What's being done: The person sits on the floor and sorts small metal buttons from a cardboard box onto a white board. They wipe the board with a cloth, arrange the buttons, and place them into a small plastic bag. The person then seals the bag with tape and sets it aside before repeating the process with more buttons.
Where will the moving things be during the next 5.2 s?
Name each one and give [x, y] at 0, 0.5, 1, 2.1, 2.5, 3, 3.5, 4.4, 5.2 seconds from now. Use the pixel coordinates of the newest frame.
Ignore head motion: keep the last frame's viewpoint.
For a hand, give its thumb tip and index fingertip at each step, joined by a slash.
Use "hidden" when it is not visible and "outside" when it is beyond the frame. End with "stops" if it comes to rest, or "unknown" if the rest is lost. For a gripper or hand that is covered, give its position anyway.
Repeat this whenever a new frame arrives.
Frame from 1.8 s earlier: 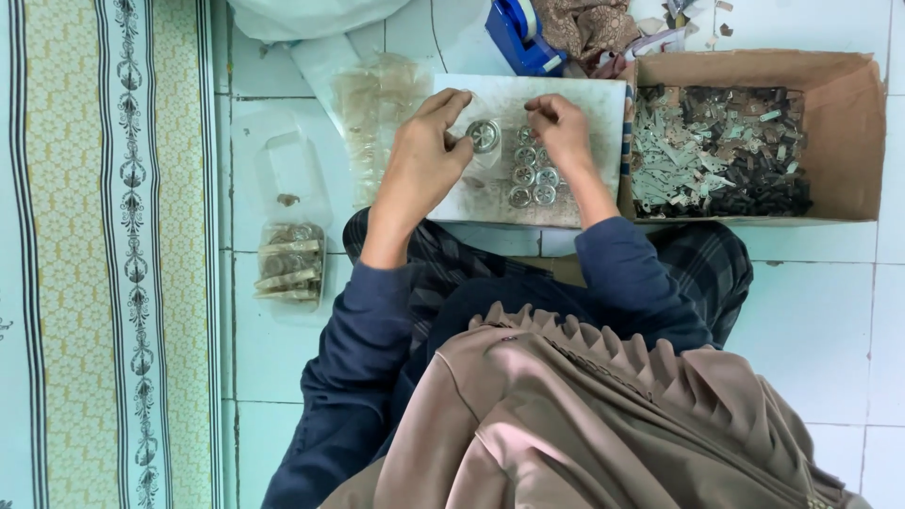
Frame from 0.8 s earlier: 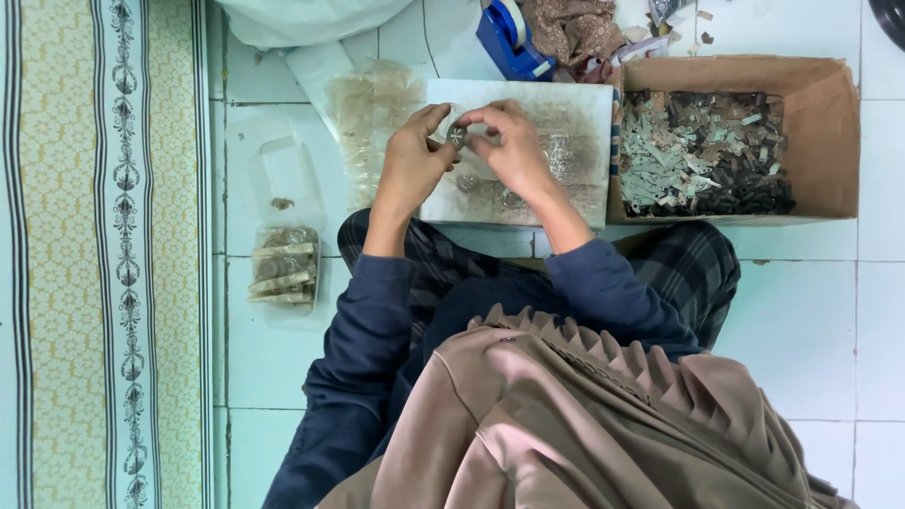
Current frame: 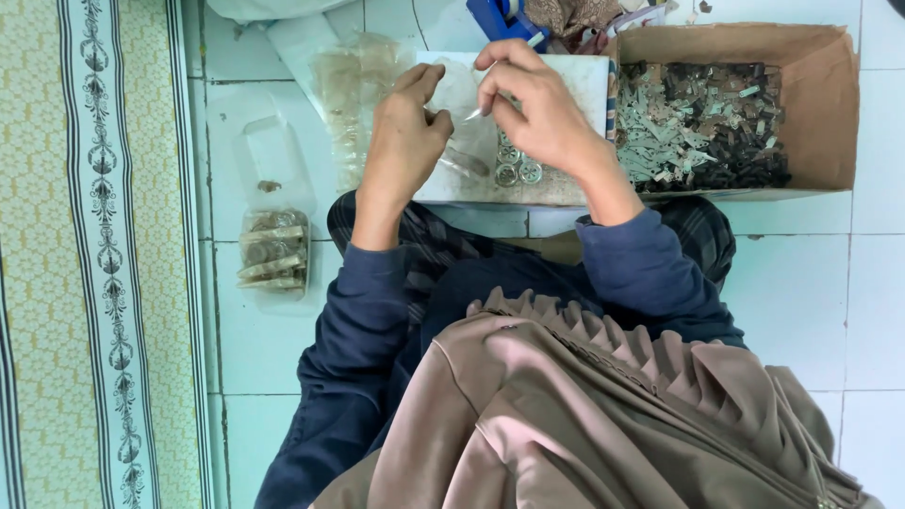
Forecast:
small clear plastic bag: [467, 144] [467, 139] [473, 141] [471, 140] [481, 133] [477, 138] [475, 139] [479, 143] [478, 149]
round metal button: [506, 137] [508, 135] [507, 89] hidden hidden hidden hidden hidden hidden
left hand: [438, 114]/[439, 65] [442, 129]/[444, 92] [450, 135]/[454, 91] [445, 135]/[446, 85] [457, 137]/[456, 80] [455, 135]/[452, 85] [453, 139]/[456, 98] [464, 143]/[460, 103] [465, 156]/[463, 120]
right hand: [496, 101]/[487, 112] [510, 144]/[506, 123] [517, 90]/[518, 78] [524, 128]/[535, 117] [539, 132]/[544, 124] [516, 97]/[512, 88] [534, 128]/[539, 112] [536, 136]/[540, 129] [538, 107]/[542, 94]

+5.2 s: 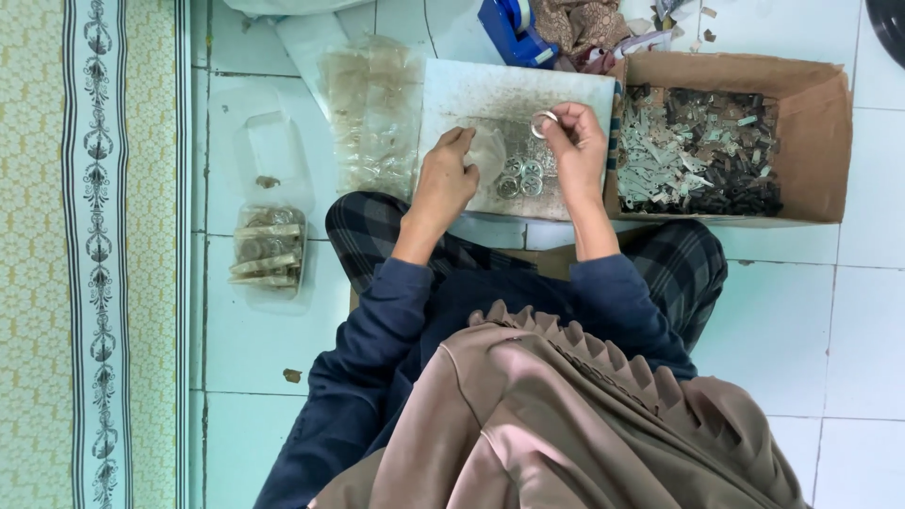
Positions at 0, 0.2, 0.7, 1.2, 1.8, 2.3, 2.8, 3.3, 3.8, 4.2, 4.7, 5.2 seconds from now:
small clear plastic bag: [485, 158] [489, 164] [490, 149] [495, 140] [496, 140] [500, 142] [503, 150] [499, 145] [510, 142] [513, 143] [502, 139] [508, 129]
round metal button: [543, 124] [487, 140] hidden hidden hidden hidden hidden hidden hidden hidden hidden hidden
round metal button: [513, 167] [515, 167] [518, 166] [544, 117] hidden hidden hidden hidden hidden hidden hidden hidden
round metal button: [508, 187] [508, 187] [508, 187] [508, 187] [508, 187] [523, 178] [505, 129] hidden hidden hidden hidden hidden
round metal button: [532, 185] [532, 185] [532, 185] [532, 185] hidden hidden hidden [535, 186] [565, 145] hidden hidden hidden
round metal button: [532, 170] [532, 170] [532, 170] [532, 170] [532, 170] [532, 170] [532, 170] [532, 170] [532, 170] [532, 170] [530, 175] [576, 113]
left hand: [471, 165]/[471, 129] [476, 157]/[475, 118] [471, 156]/[473, 113] [478, 146]/[479, 98] [475, 148]/[476, 88] [478, 151]/[479, 93] [483, 149]/[482, 104] [475, 152]/[474, 97] [486, 150]/[490, 95] [493, 148]/[494, 92] [484, 146]/[484, 93] [492, 129]/[491, 76]
right hand: [546, 121]/[552, 109] [498, 134]/[504, 115] [511, 174]/[522, 158] [555, 121]/[554, 115] [512, 167]/[518, 150] [514, 179]/[519, 171] [512, 133]/[518, 120] [525, 192]/[546, 183] [573, 153]/[581, 147] [558, 120]/[556, 110] [529, 184]/[533, 168] [600, 108]/[585, 112]

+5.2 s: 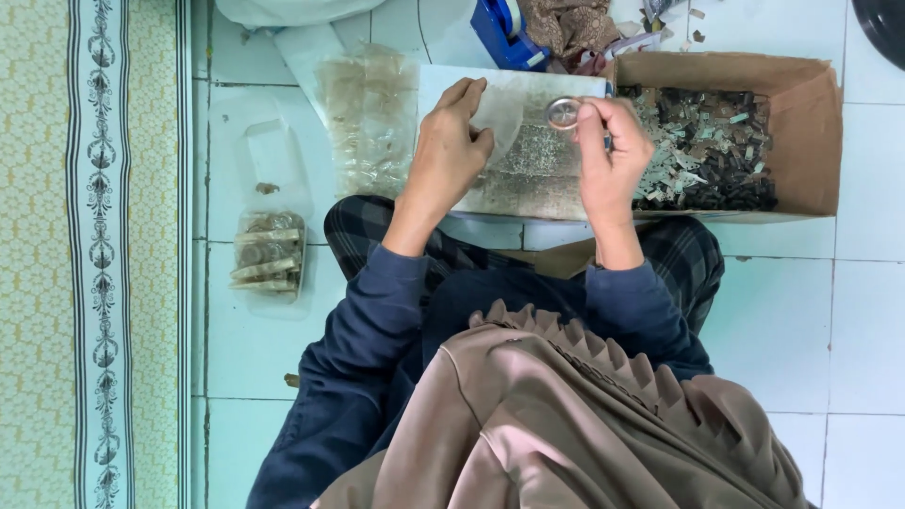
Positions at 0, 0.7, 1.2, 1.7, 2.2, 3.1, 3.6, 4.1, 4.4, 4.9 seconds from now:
small clear plastic bag: [498, 130] [496, 109] [506, 86] [500, 163] [502, 177] [499, 169] stops
left hand: [483, 131]/[480, 80] [487, 120]/[479, 62] [416, 139]/[412, 111] [436, 186]/[436, 157] [477, 213]/[505, 193] [495, 209]/[505, 175] [485, 214]/[497, 187] [483, 191]/[481, 187] [478, 177]/[473, 170] [479, 193]/[485, 181]
right hand: [585, 107]/[572, 112] [481, 126]/[481, 127] [510, 70]/[502, 67] [505, 207]/[499, 184] [508, 224]/[501, 212] [513, 190]/[522, 161] [492, 222]/[502, 184] [515, 186]/[518, 189] [514, 180]/[525, 165] [511, 193]/[517, 177]

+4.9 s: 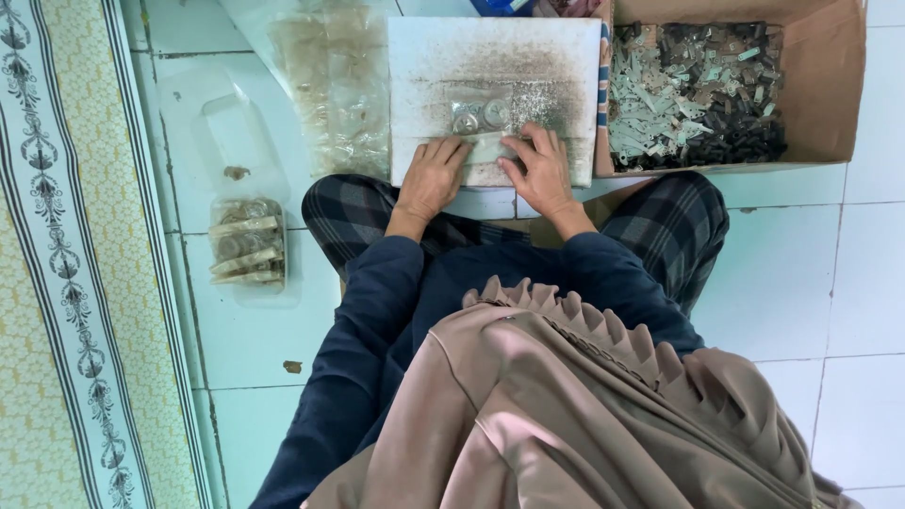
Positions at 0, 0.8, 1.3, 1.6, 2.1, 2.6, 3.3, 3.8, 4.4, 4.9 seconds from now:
left hand: [464, 163]/[468, 149] [451, 142]/[457, 131] [464, 147]/[456, 137] [467, 134]/[451, 134] [471, 127]/[449, 119] stops
right hand: [498, 161]/[504, 142] [507, 139]/[511, 131] [501, 140]/[507, 130] [504, 125]/[517, 123] [520, 78]/[528, 71] outside outside [540, 6]/[546, 17] outside [503, 112]/[506, 109]

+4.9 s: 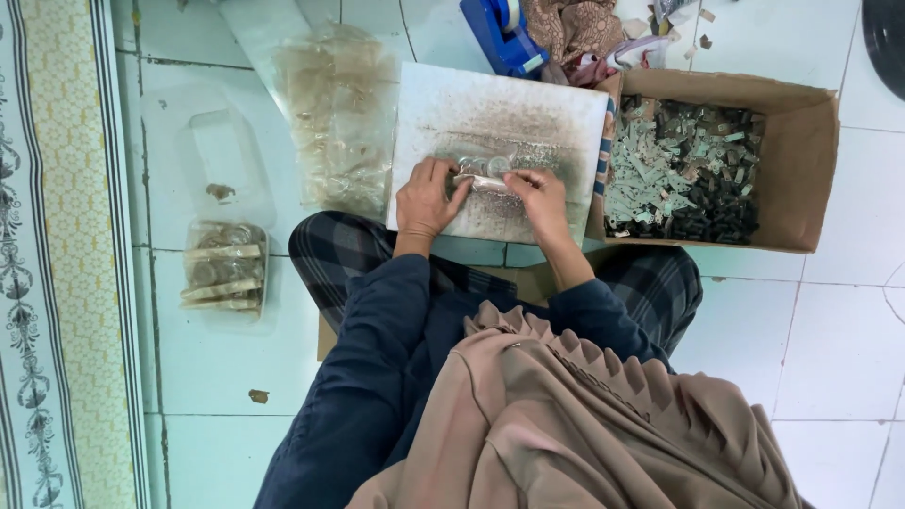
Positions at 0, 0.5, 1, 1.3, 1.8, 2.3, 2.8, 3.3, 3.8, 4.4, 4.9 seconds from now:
small clear plastic bag: [482, 173] [482, 173] [482, 168] [437, 182] [270, 244] [239, 230] [233, 237] stops
brown patterned cloth: [573, 30] [573, 30] [573, 30] [573, 30] [573, 30] [573, 30] [573, 30] [573, 30] [576, 5] [514, 223] [523, 239]
left hand: [474, 180]/[455, 171] [475, 183]/[454, 173] [463, 183]/[449, 174] [407, 192]/[404, 186] [237, 262]/[228, 254] [215, 250]/[195, 235] [262, 203]/[250, 180] [531, 143]/[540, 124] [526, 177]/[533, 165] [503, 206]/[521, 200] [519, 222]/[521, 217]
right hand: [504, 175]/[508, 171] [501, 180]/[529, 155] [499, 172]/[507, 168] [443, 195]/[449, 179] [284, 263]/[270, 253] [269, 279]/[239, 256] [310, 241]/[292, 215] [570, 90]/[570, 67] [567, 50]/[561, 57] [570, 316]/[558, 288] [507, 230]/[513, 197]

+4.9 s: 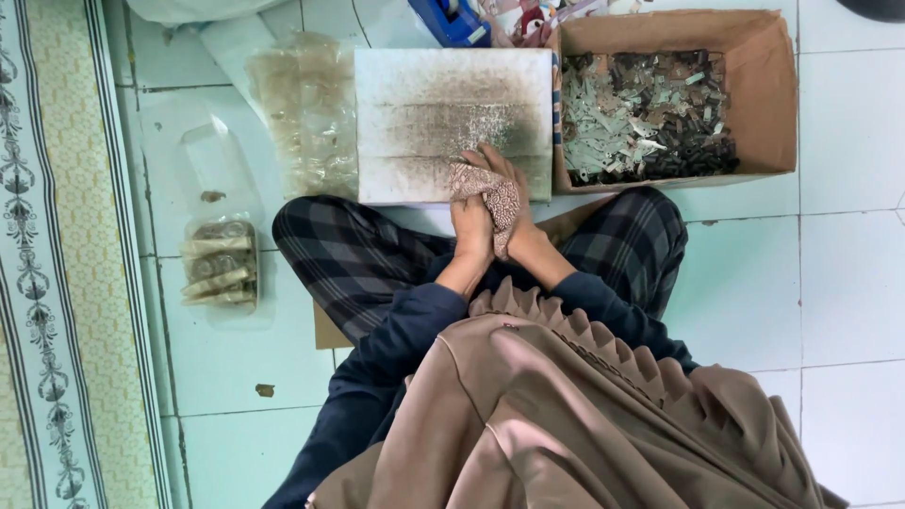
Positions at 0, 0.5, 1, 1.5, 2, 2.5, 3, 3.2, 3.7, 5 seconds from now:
brown patterned cloth: [488, 198] [436, 200] [471, 185] [491, 157] [435, 165] [505, 169] [465, 160] [477, 162] [543, 137] outside
left hand: [478, 179]/[485, 179] [447, 159]/[437, 168] [453, 156]/[461, 167] [472, 153]/[464, 161] [408, 148]/[425, 162] [497, 169]/[490, 170] [451, 141]/[464, 140] [491, 142]/[508, 153] [525, 178]/[539, 174] outside
right hand: [467, 187]/[465, 152] [470, 219]/[444, 174] [459, 230]/[458, 200] [490, 142]/[480, 149] [514, 169]/[458, 173] [485, 169]/[478, 144] [482, 163]/[483, 131] [489, 143]/[476, 131] [564, 80]/[539, 111] [618, 160]/[608, 146]

